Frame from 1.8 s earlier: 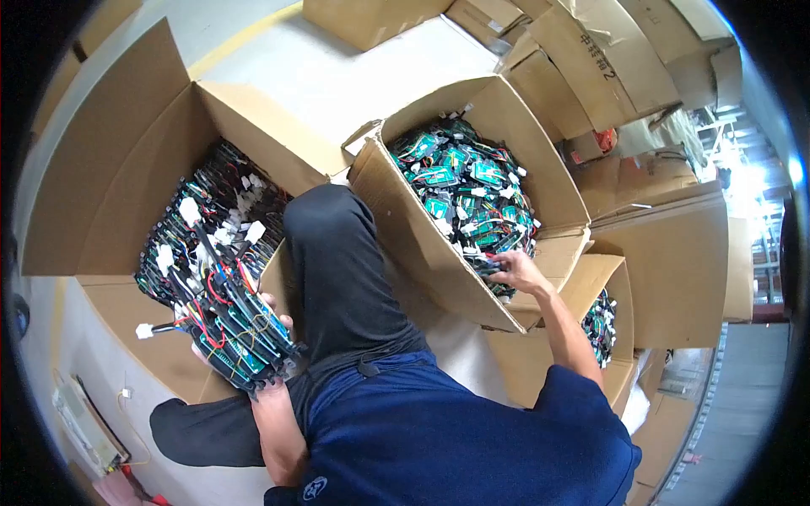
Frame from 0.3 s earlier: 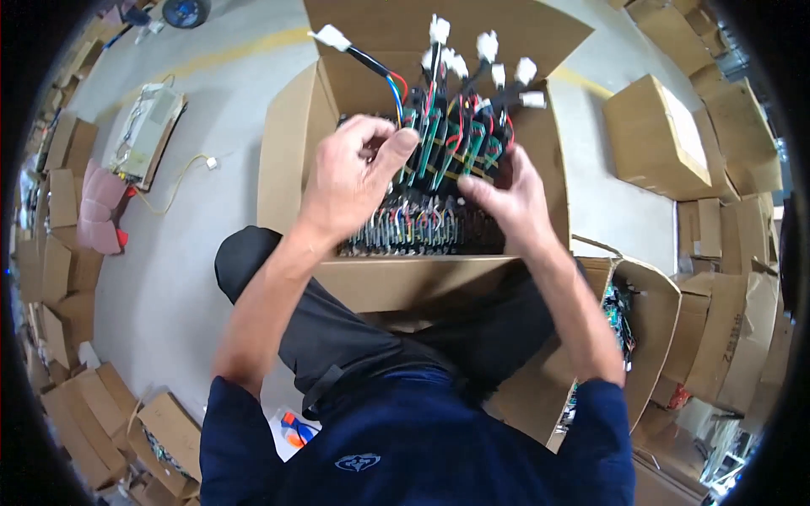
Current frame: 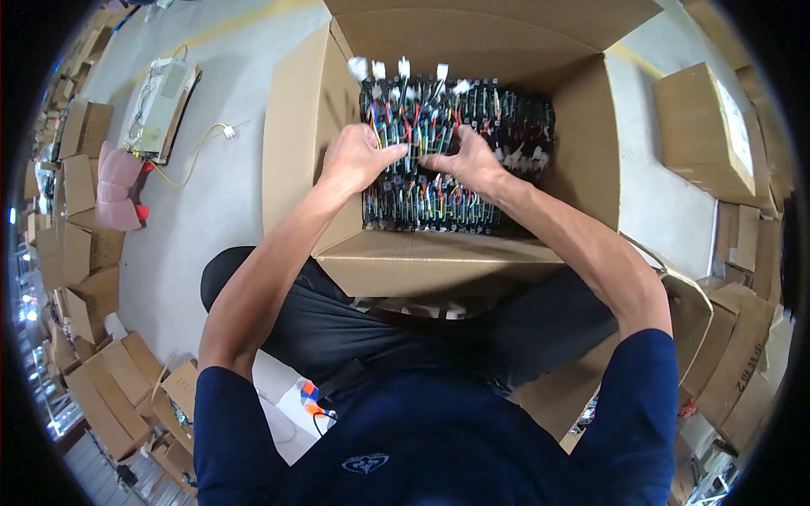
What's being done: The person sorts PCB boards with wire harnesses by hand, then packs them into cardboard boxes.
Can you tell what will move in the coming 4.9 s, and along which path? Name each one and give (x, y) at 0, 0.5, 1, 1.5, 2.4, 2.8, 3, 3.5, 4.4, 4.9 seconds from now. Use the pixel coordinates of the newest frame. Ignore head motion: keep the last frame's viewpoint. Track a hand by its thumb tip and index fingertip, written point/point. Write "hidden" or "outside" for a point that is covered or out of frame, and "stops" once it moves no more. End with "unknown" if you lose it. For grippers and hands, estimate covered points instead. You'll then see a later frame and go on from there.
bundle of green circuit boards with wires: (410, 132) (378, 209) (380, 211) (377, 211) (384, 194) stops
bundle of green circuit boards with wires: hidden hidden hidden hidden hidden hidden hidden (602, 367) (600, 326) (700, 367)
left hand: (400, 150)/(375, 153) (358, 210)/(354, 208) (371, 194)/(363, 199) (366, 196)/(361, 195) (386, 196)/(398, 175) (419, 187)/(423, 170) (442, 211)/(439, 202) (440, 203)/(435, 192) (460, 221)/(458, 208) (508, 213)/(510, 206)
right hand: (422, 161)/(439, 138) (388, 220)/(409, 204) (397, 207)/(410, 210) (393, 204)/(405, 200) (714, 327)/(715, 303) (579, 411)/(580, 411) (556, 398)/(583, 379) (592, 361)/(598, 356) (594, 311)/(609, 319) (698, 383)/(711, 364)

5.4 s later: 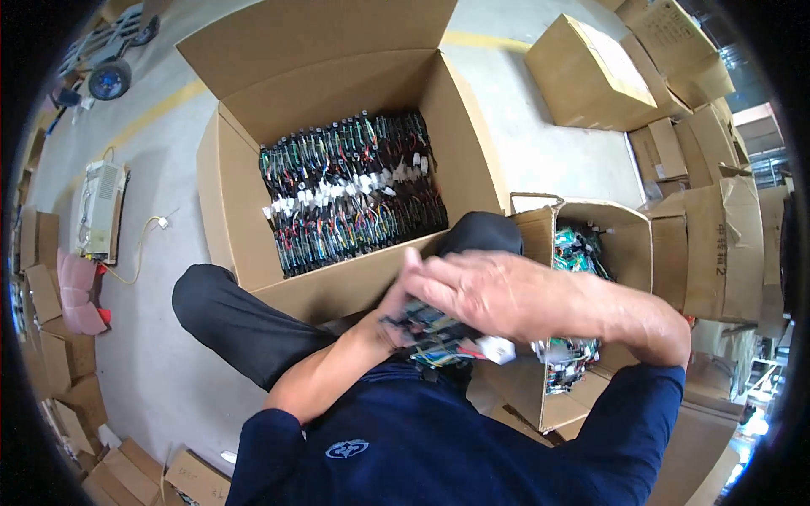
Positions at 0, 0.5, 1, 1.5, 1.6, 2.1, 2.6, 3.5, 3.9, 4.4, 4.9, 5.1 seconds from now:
bundle of green circuit boards with wires: (433, 329) (383, 287) (375, 241) (387, 246) (388, 248) (402, 258) (424, 263) (484, 255) (446, 255) (432, 253) (429, 248) (387, 251)
left hand: (417, 270)/(469, 268) (335, 240)/(400, 218) (316, 229)/(359, 192) (352, 254)/(372, 197) (351, 252)/(371, 194) (344, 265)/(388, 228) (388, 270)/(428, 238) (439, 255)/(458, 229) (404, 244)/(449, 211) (382, 238)/(441, 217) (377, 216)/(444, 204) (333, 231)/(392, 204)
right hand: (471, 329)/(419, 288) (497, 305)/(495, 280) (417, 293)/(437, 246) (394, 265)/(411, 226) (391, 269)/(406, 230) (398, 317)/(455, 245) (535, 270)/(549, 252) (525, 258)/(517, 231) (566, 235)/(569, 234) (574, 269)/(574, 266) (536, 280)/(515, 255) (487, 258)/(464, 231)

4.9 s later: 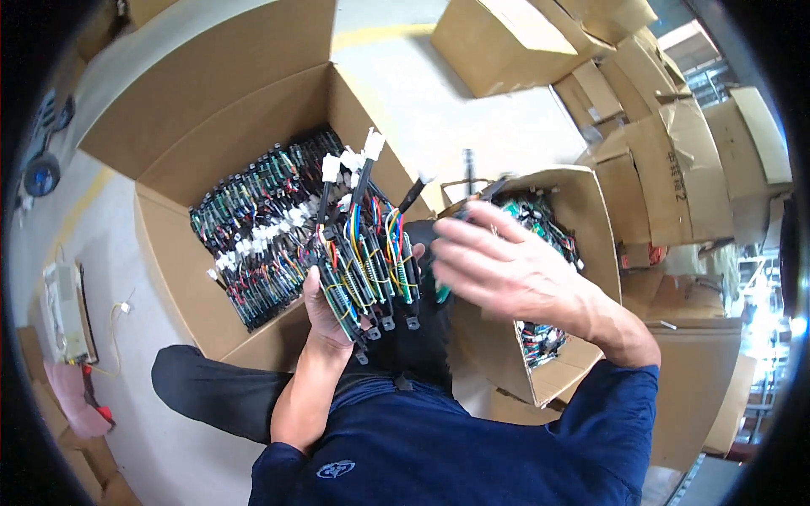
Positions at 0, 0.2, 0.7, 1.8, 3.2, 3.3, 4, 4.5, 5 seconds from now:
bundle of green circuit boards with wires: (364, 278) (327, 291) (314, 284) (250, 194) (292, 271) (293, 271) (299, 270) (300, 268) (294, 261)
left hand: (304, 263)/(371, 226) (270, 286)/(320, 241) (264, 288)/(306, 255) (228, 218)/(229, 219) (284, 296)/(274, 283) (284, 296)/(274, 283) (303, 260)/(303, 241) (306, 287)/(308, 260) (295, 283)/(297, 252)
right hand: (482, 281)/(453, 263) (422, 277)/(387, 262) (364, 274)/(368, 236) (281, 203)/(288, 157) (305, 275)/(314, 259) (305, 276)/(313, 259) (305, 279)/(307, 263) (298, 277)/(297, 271) (474, 188)/(479, 163)

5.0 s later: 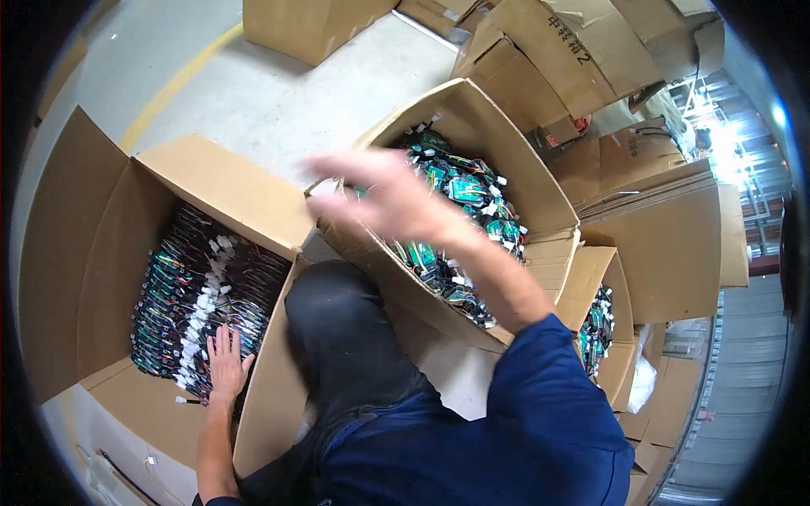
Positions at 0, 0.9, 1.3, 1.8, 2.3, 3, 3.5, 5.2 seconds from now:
bundle of green circuit boards with wires: hidden hidden hidden (533, 193) (493, 176) (193, 423) (221, 432) (324, 372)
left hand: (249, 357)/(233, 331) (246, 346)/(232, 337) (239, 346)/(228, 335) (246, 339)/(238, 333) (284, 402)/(272, 389) (158, 437)/(158, 392) (209, 424)/(195, 386) (268, 362)/(332, 338)
right hand: (315, 211)/(309, 174) (487, 201)/(492, 168) (491, 192)/(481, 164) (544, 162)/(535, 165) (540, 80)/(508, 48) (189, 463)/(162, 437) (230, 444)/(191, 407) (510, 209)/(513, 202)

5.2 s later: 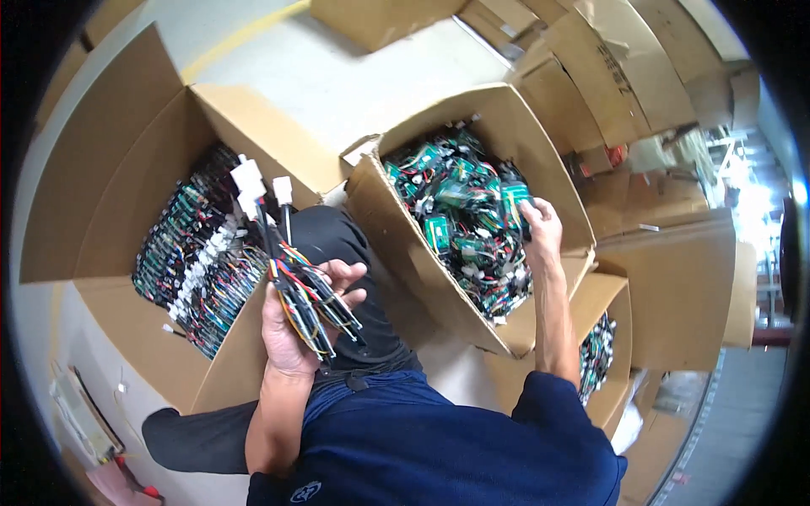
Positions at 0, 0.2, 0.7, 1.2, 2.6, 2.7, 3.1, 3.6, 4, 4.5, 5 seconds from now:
bundle of green circuit boards with wires: (310, 304) (296, 307) (327, 321) (261, 331) (226, 344) (225, 353) (208, 377) (195, 363) (199, 355) (210, 353) (219, 359)
left hand: (258, 281)/(326, 271) (249, 288)/(312, 271) (290, 274)/(325, 256) (215, 306)/(274, 264) (195, 308)/(238, 278) (197, 313)/(236, 282) (203, 310)/(232, 278) (183, 330)/(193, 301) (184, 330)/(194, 299) (184, 340)/(198, 312) (189, 355)/(203, 364)
right hand: (523, 204)/(526, 199) (532, 191)/(531, 186) (385, 342)/(373, 333) (437, 187)/(455, 179) (536, 196)/(521, 172) (528, 181)/(510, 146) (289, 325)/(265, 325) (226, 332)/(226, 267) (238, 334)/(241, 280) (253, 339)/(244, 300) (249, 351)/(246, 320)

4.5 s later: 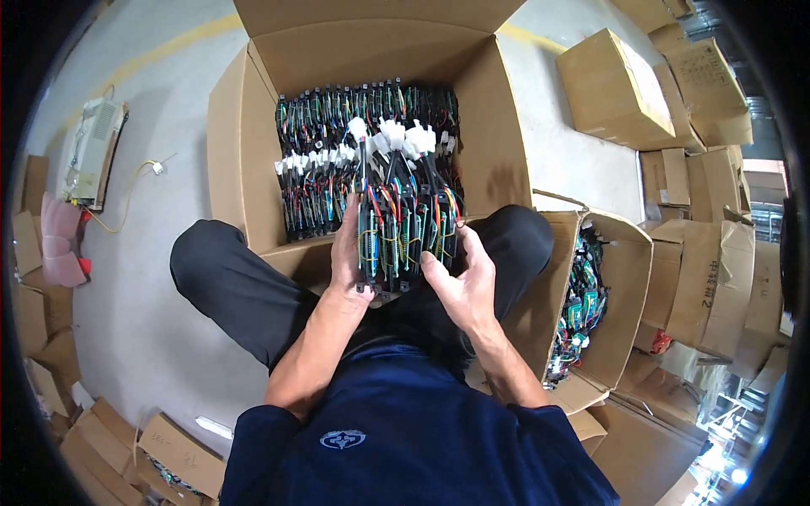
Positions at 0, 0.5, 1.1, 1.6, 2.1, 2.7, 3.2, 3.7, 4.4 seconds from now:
bundle of green circuit boards with wires: (405, 235) (380, 244) (404, 110) (408, 192) (402, 197) (417, 191) (400, 191) stops
small bunch of green circuit boards with wires: hidden hidden hidden hidden hidden hidden (566, 253) (529, 244) (638, 278)
left hand: (351, 196)/(390, 190) (332, 210)/(329, 227) (371, 116)/(367, 131) (395, 190)/(385, 197) (387, 196)/(375, 201) (427, 204)/(421, 186) (413, 182)/(414, 156) (406, 206)/(397, 202) (475, 197)/(472, 188)
right hand: (427, 257)/(446, 224) (404, 261)/(415, 236) (435, 120)/(446, 93) (421, 192)/(429, 182) (415, 198)/(428, 198) (428, 200)/(430, 191) (621, 250)/(619, 250) (536, 224)/(536, 240) (652, 265)/(646, 262)

